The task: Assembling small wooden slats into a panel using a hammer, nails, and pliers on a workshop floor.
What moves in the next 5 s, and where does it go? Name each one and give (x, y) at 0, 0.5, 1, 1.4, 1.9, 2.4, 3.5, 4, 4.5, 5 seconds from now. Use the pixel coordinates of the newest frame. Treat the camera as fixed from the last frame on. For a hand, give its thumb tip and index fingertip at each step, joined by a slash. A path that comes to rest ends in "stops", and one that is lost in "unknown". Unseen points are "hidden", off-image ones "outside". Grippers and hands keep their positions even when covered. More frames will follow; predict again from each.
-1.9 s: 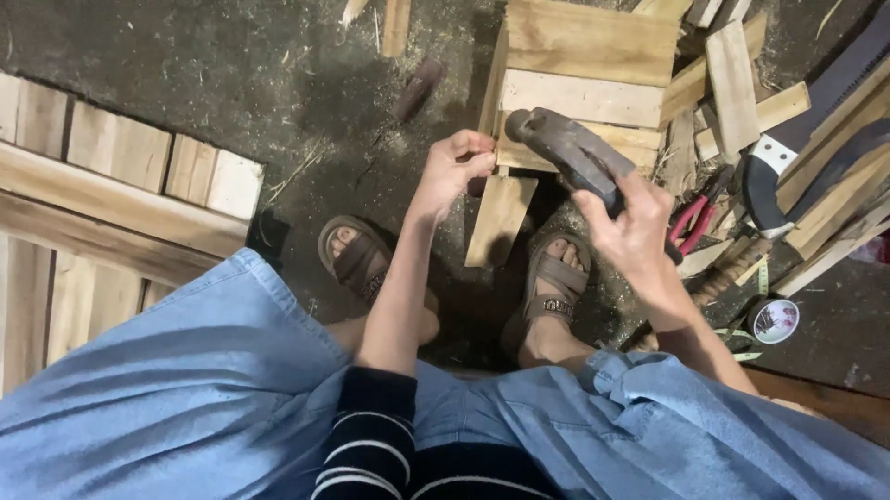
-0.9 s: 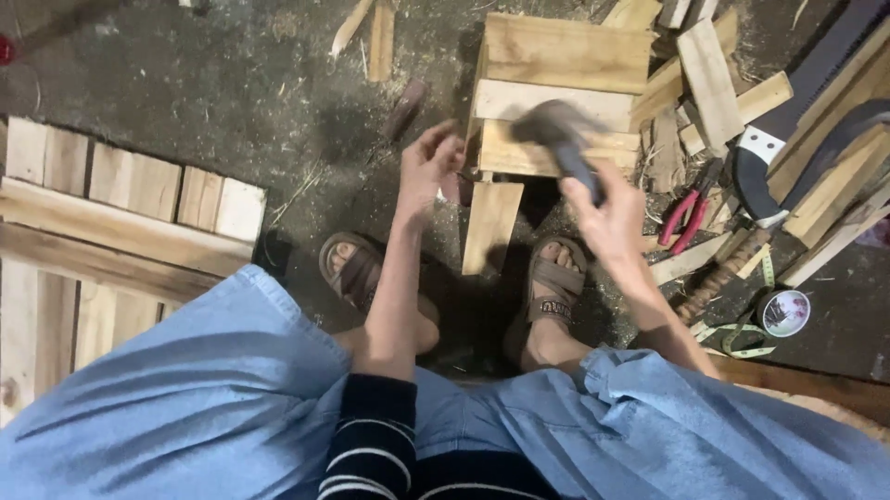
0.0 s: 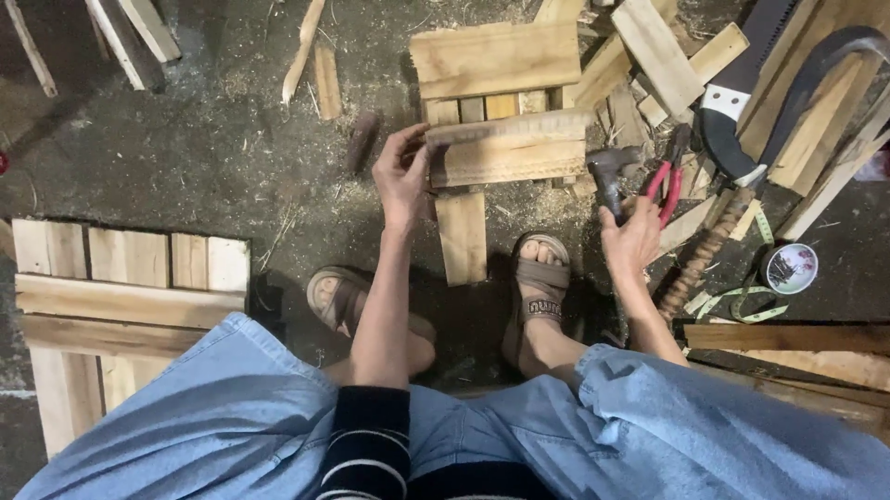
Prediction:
claw hammer with dark handle: (613, 208) (606, 230) stops
pale narrow wooden slat: (506, 128) (500, 101) (501, 109) stops
left hand: (433, 147)/(426, 125) (430, 119)/(421, 102) (424, 119)/(420, 109) (427, 109)/(407, 82) (424, 113)/(409, 93) (424, 117)/(415, 87) (426, 93)/(410, 58) (570, 185)/(580, 111) (562, 184)/(581, 123) (561, 183)/(579, 127)
right hand: (604, 210)/(626, 207) (593, 113)/(596, 91) (580, 110)/(578, 121) (570, 104)/(580, 78) (567, 103)/(577, 80) (569, 107)/(575, 87) (560, 104)/(576, 66) (586, 136)/(583, 115) (582, 145)/(583, 122) (584, 154)/(585, 128)

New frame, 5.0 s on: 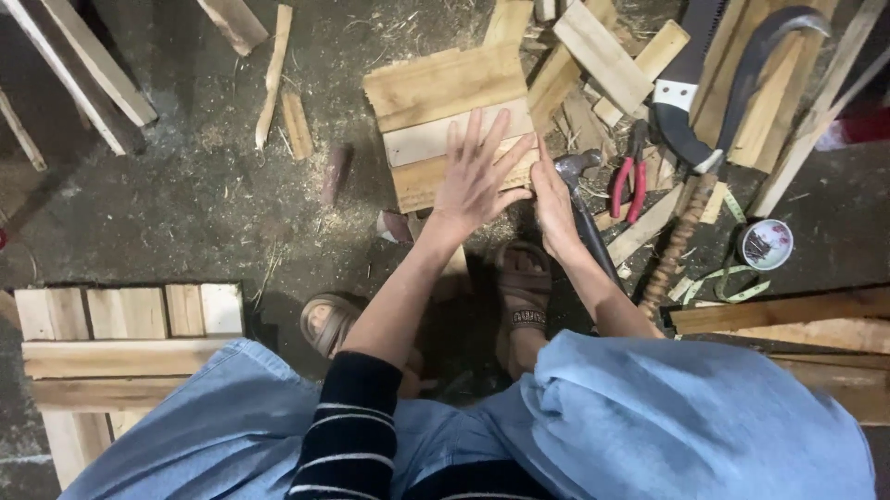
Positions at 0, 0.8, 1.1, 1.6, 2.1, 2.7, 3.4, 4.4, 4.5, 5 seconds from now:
left hand: (527, 192)/(533, 138) (523, 203)/(539, 143) (531, 205)/(543, 141) (547, 205)/(544, 143) (546, 208)/(546, 143) (555, 204)/(543, 140) (559, 206)/(545, 143) (538, 197)/(536, 139) (535, 198)/(532, 139) (508, 143)/(514, 111)
right hand: (539, 163)/(539, 137) (755, 294)/(759, 285) (798, 287)/(805, 283) (772, 261)/(759, 245) (777, 259)/(761, 243) (769, 246)/(771, 237) (774, 247)/(785, 243) (783, 248)/(787, 247) (785, 240)/(788, 238) (607, 127)/(605, 123)

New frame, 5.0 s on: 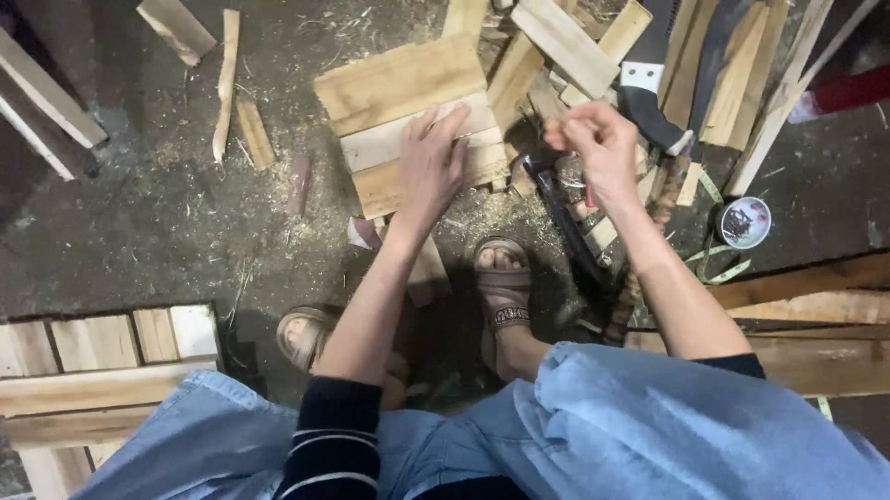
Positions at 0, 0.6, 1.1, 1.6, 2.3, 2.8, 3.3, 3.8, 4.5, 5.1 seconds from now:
claw hammer with dark handle: (559, 215) (559, 215) (559, 215) (559, 215) (561, 212) (562, 213) (587, 181) (549, 150) stops
small metal nails: (551, 125) (481, 117) (479, 118) (485, 121) hidden hidden hidden hidden hidden hidden
left hand: (469, 142)/(472, 109) (460, 134)/(476, 114) (472, 129)/(477, 120) (488, 123)/(479, 124) (488, 118)/(486, 124) (494, 125)/(489, 124) (493, 126)/(488, 125) stops
right hand: (566, 119)/(563, 114) (489, 120)/(487, 114) (488, 121)/(483, 115) (497, 123)/(483, 114) (570, 214)/(576, 208) (554, 227)/(567, 209) (568, 176)/(571, 175) (521, 161)/(540, 158) (523, 160)/(538, 144) (525, 156)/(538, 145)

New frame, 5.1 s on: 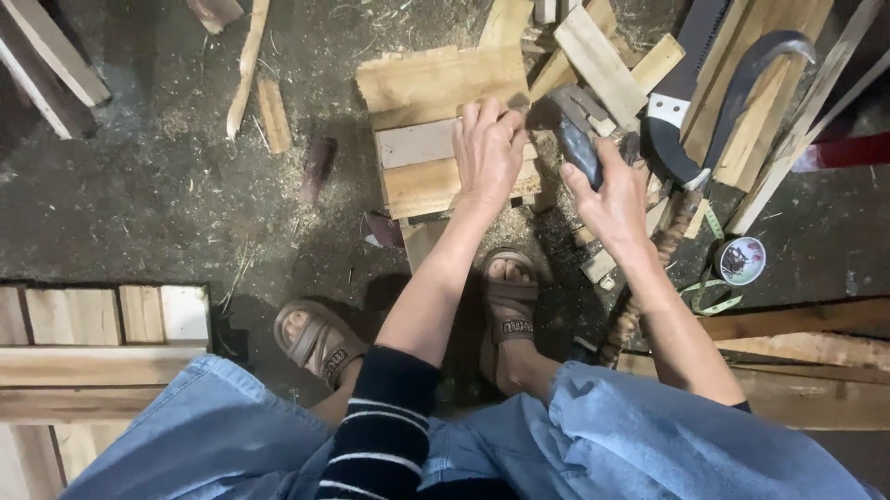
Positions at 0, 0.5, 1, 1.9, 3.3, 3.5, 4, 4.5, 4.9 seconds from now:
claw hammer with dark handle: (583, 157) (597, 164) (567, 181) (584, 174) (582, 169) (605, 176) (606, 184) (600, 188) (591, 208)
left hand: (522, 134)/(518, 132) (512, 147)/(525, 117) (511, 153)/(516, 109) (508, 154)/(519, 113) (505, 155)/(516, 122) (514, 153)/(520, 115) (528, 140)/(520, 132) (484, 122)/(475, 118) (499, 129)/(498, 117)
right hand: (562, 165)/(576, 157) (577, 171)/(589, 169) (554, 164)/(561, 165) (570, 174)/(571, 176) (566, 178)/(574, 178) (589, 177)/(591, 177) (595, 188)/(595, 184) (588, 189)/(588, 197) (584, 202)/(583, 214)

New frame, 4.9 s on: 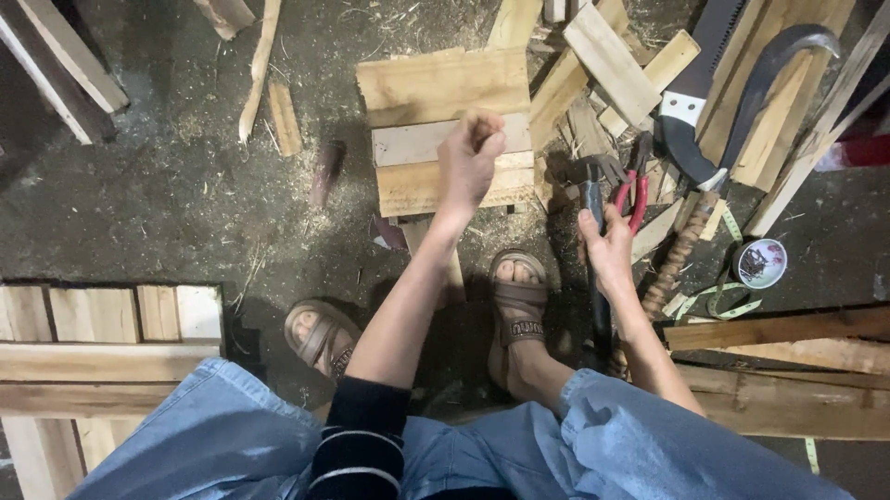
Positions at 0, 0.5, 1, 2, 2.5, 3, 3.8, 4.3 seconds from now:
claw hammer with dark handle: (594, 215) (589, 213) (587, 214) (595, 165) (582, 167) (601, 167) (603, 165) (581, 165)
left hand: (501, 138)/(500, 125) (526, 134)/(525, 131) (527, 137)/(525, 134) (523, 144)/(517, 143) (522, 143)/(515, 144) (521, 144)/(518, 143) (519, 149)/(522, 134) (520, 141)/(518, 138)
right hand: (588, 210)/(587, 221) (582, 214)/(582, 223) (580, 214)/(580, 223) (575, 168)/(584, 175) (569, 172)/(576, 176) (584, 165)/(586, 172) (591, 169)/(588, 174) (570, 165)/(574, 167)

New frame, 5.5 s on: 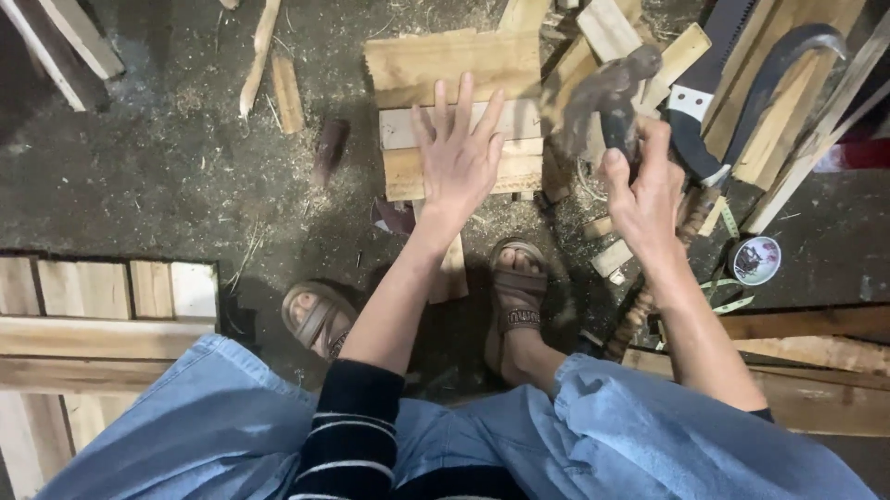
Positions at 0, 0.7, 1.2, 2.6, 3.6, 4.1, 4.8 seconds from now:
claw hammer with dark handle: (616, 136) (624, 170) (608, 181) (595, 149) (629, 113) (628, 115) (612, 175)
left hand: (498, 134)/(498, 89) (501, 130)/(508, 101) (539, 133)/(534, 129) (498, 137)/(502, 92) (504, 126)/(501, 87) (504, 126)/(504, 86) (523, 135)/(537, 108)
right hand: (612, 147)/(627, 120) (618, 163)/(612, 163) (595, 175)/(594, 187) (594, 154)/(599, 144) (616, 116)/(628, 119) (613, 118)/(626, 117) (603, 187)/(611, 177)

